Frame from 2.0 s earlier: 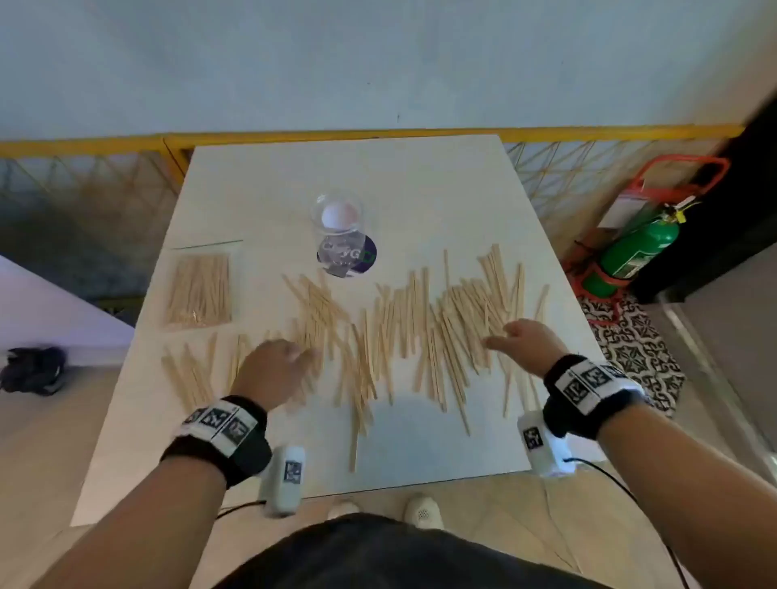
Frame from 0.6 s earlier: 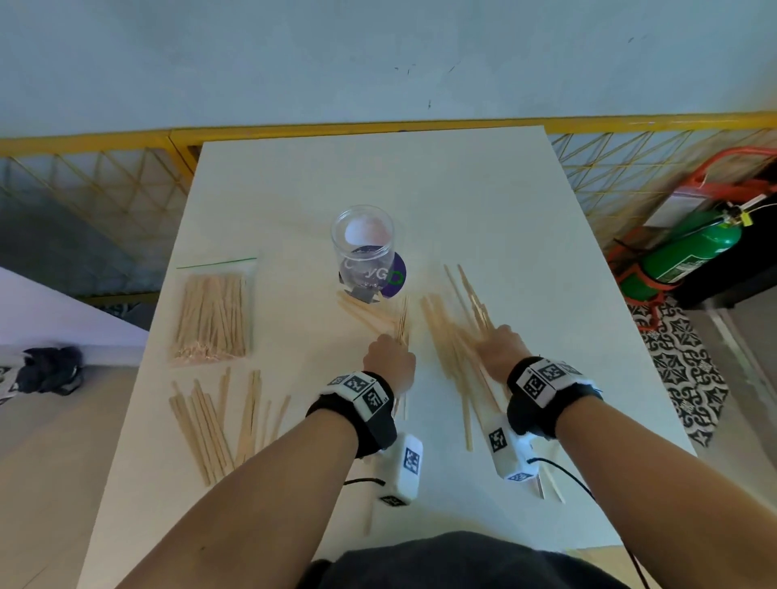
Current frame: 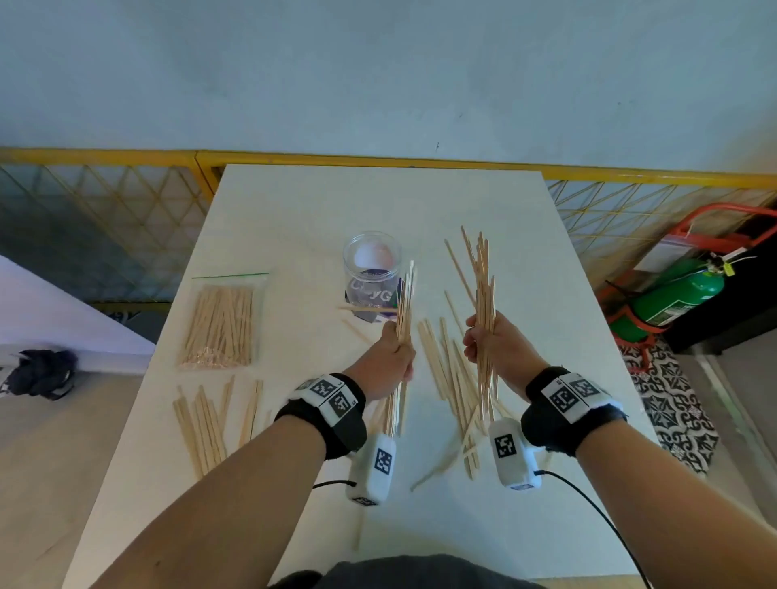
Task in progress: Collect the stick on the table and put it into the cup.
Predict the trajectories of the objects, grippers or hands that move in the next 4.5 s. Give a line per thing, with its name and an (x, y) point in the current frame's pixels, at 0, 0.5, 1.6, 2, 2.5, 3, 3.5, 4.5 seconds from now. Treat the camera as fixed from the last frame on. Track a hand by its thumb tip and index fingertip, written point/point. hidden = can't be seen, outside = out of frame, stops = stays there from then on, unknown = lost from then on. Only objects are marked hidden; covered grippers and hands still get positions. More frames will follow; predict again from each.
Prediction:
bunch of wooden sticks: (484, 322) (465, 254) (385, 92) (380, 151) (358, 200) (362, 233) (359, 245) (363, 240)
bunch of wooden sticks: (402, 346) (368, 270) (297, 173) (294, 187) (293, 190) (293, 196) (290, 198) (310, 224)
left hand: (408, 344)/(412, 343) (381, 260)/(387, 280) (310, 176)/(313, 197) (307, 190)/(308, 209) (304, 188)/(305, 207) (302, 189)/(305, 211) (299, 192)/(302, 213) (319, 211)/(321, 229)
right hand: (478, 333)/(468, 327) (455, 277)/(448, 275) (372, 122)/(367, 120) (371, 178)/(368, 179) (357, 224)/(351, 225) (357, 257)/(351, 251) (356, 248)/(365, 254) (358, 191)/(357, 189)

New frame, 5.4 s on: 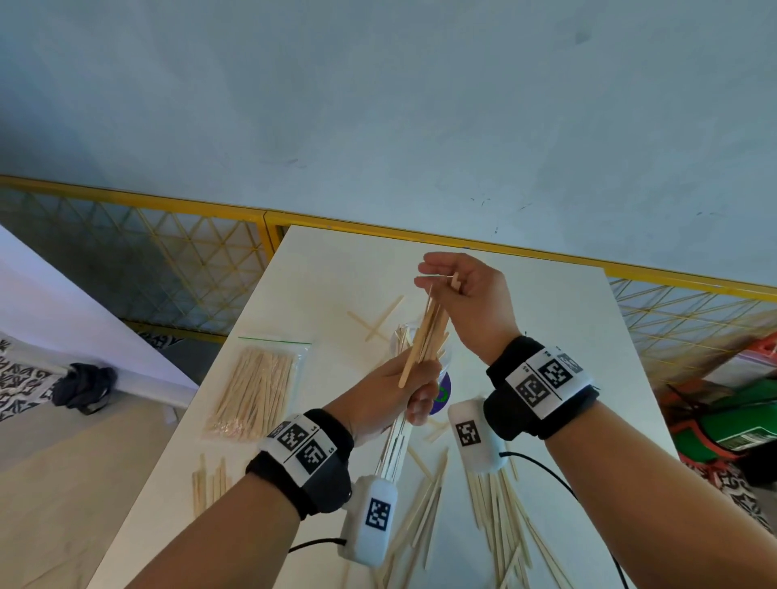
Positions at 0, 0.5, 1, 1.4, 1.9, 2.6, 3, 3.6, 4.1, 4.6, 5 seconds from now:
bunch of wooden sticks: (413, 376) (366, 302) (419, 309) (427, 358) hidden hidden hidden hidden hidden hidden hidden
small bunch of wooden sticks: (501, 522) (501, 522) (501, 522) (501, 522) (501, 522) (492, 501) (484, 481) (517, 464) (584, 534) (644, 515) (570, 577)
few wooden sticks: hidden hidden hidden hidden (421, 541) hidden hidden (416, 496) (367, 517) (433, 500) (444, 509)
left hand: (435, 367)/(429, 378) (377, 286)/(381, 302) (429, 309)/(428, 314) (420, 301)/(427, 299) (464, 489)/(400, 452) (433, 520)/(427, 513) (433, 509)/(431, 499) (419, 463)/(410, 463) (406, 558)/(349, 514) (419, 500)/(412, 506) (431, 516)/(420, 521)
right hand: (434, 282)/(424, 260) (484, 249)/(492, 227) (448, 327)/(441, 310) (452, 321)/(440, 307) (478, 512)/(564, 480) (500, 510)/(501, 514) (490, 502)/(495, 484) (499, 447)/(505, 450) (576, 542)/(590, 560) (612, 469)/(619, 503) outside/(566, 550)

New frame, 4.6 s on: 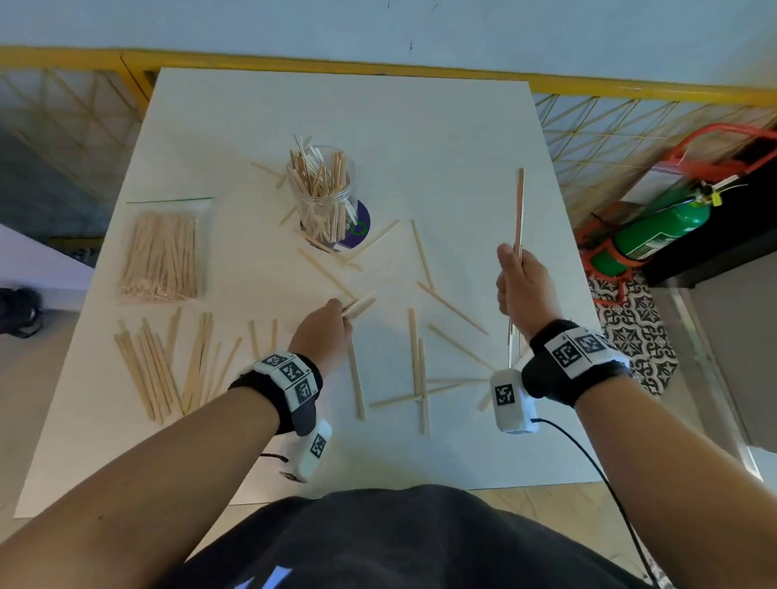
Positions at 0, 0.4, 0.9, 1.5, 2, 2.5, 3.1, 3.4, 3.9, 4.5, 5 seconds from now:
small bunch of wooden sticks: (516, 261) (466, 335) (462, 320) (474, 288) (531, 324) (519, 350) (478, 306) (437, 187) (345, 38) (336, 102) (322, 150)
few wooden sticks: (352, 308) (362, 314) (380, 289) (410, 337) (408, 320) (384, 333) (361, 284) (286, 158) (280, 71) (279, 111) (296, 150)
left hand: (343, 314)/(338, 321) (355, 325)/(347, 332) (378, 299)/(372, 305) (434, 378)/(392, 352) (395, 339)/(385, 343) (367, 342)/(360, 341) (358, 295)/(349, 312) (295, 177)/(315, 173) (294, 99)/(309, 99) (299, 115)/(264, 55) (293, 133)/(292, 105)
right hand: (503, 245)/(507, 271) (462, 396)/(473, 328) (470, 334)/(480, 341) (479, 299)/(482, 302) (529, 337)/(531, 349) (517, 373)/(520, 381) (475, 313)/(468, 325) (431, 176)/(420, 178) (342, 48)/(330, 45) (328, 133)/(328, 117) (345, 125)/(331, 113)

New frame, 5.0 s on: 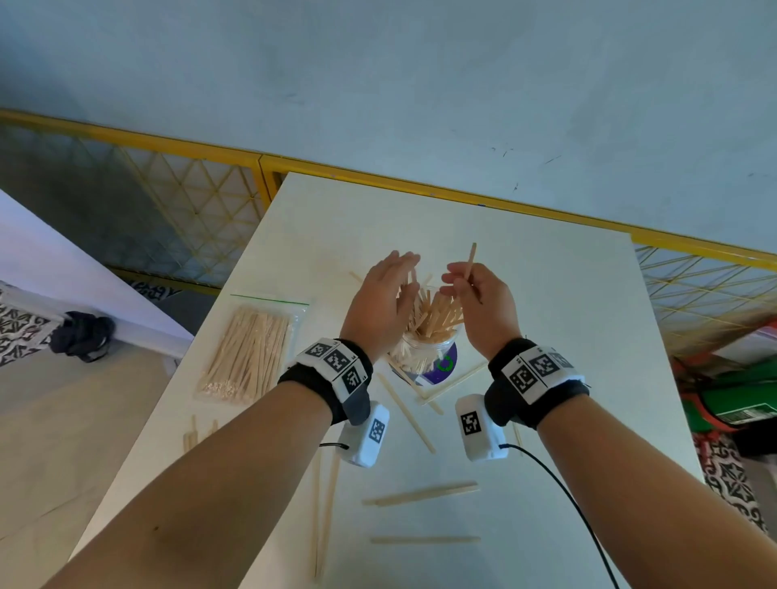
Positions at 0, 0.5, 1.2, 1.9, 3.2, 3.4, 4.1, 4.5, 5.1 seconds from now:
bunch of wooden sticks: (229, 496) (229, 496) (229, 496) (229, 496) (371, 488) (372, 487) (400, 480) (419, 488) (428, 484)
left hand: (411, 281)/(415, 253) (422, 294)/(429, 271) (390, 319)/(414, 292) (358, 451)/(363, 411) (405, 523)/(359, 471) (418, 549)/(355, 482) (402, 520)/(383, 489) (405, 513)/(399, 482) (400, 490)/(409, 459)
right hand: (463, 280)/(451, 265) (439, 290)/(425, 282) (435, 404)/(451, 367) (415, 494)/(416, 442) (399, 439)/(397, 416) (392, 427)/(389, 397) (417, 493)/(405, 484) (438, 479)/(415, 454) (429, 468)/(423, 453)

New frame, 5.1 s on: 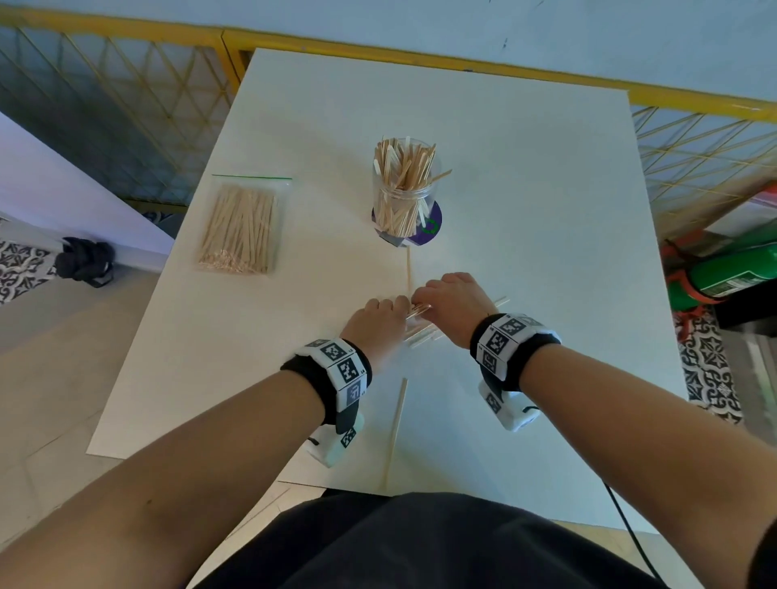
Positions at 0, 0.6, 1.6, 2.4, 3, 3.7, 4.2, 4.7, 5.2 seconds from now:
bunch of wooden sticks: (415, 318) (385, 329) (318, 333) (313, 162) (310, 111) (315, 122) (345, 129) (341, 107) (421, 69)
few wooden sticks: (467, 318) (455, 328) (489, 336) (479, 108) (418, 123) (408, 167) hidden hidden hidden
left hand: (391, 328)/(399, 304) (364, 332)/(353, 340) (319, 341)/(303, 353) (339, 181)/(335, 212) (327, 149)/(320, 179) (328, 160)/(322, 187) (368, 163)/(365, 179) (374, 116)/(371, 141) (437, 64)/(435, 88)
right hand: (416, 307)/(411, 299) (457, 339)/(430, 309) (482, 337)/(497, 342) (457, 91)/(437, 154) (404, 140)/(427, 166) (409, 143)/(422, 163) (351, 46)/(342, 56) (430, 150)/(426, 154) (425, 314)/(417, 323)

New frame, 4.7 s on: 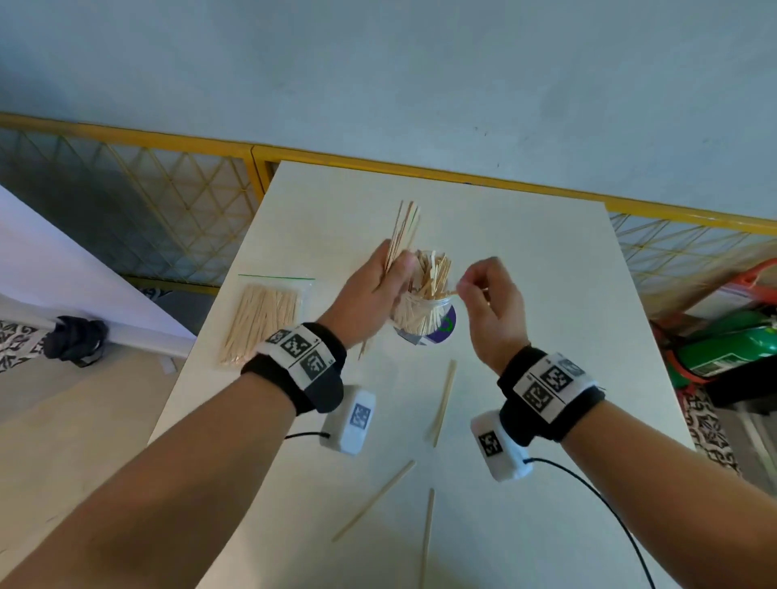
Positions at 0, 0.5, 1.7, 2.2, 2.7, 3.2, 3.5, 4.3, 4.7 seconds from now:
bunch of wooden sticks: (395, 255) (451, 213) (438, 248) (436, 215) (428, 188) (434, 247) (429, 262) hidden hidden
few wooden sticks: (444, 402) (446, 420) (410, 473) (422, 464) (415, 404) (487, 314) (501, 230) hidden hidden
left hand: (414, 253)/(412, 273) (463, 206)/(459, 222) (441, 248)/(432, 203) (439, 215)/(427, 186) (432, 190)/(411, 145) (436, 223)/(433, 213) (436, 270)/(430, 237) unknown
right hand: (463, 280)/(459, 283) (448, 419)/(439, 426) (432, 488)/(413, 477) (425, 487)/(420, 481) (427, 418)/(418, 413) (492, 336)/(491, 345) (492, 230)/(485, 245) unknown

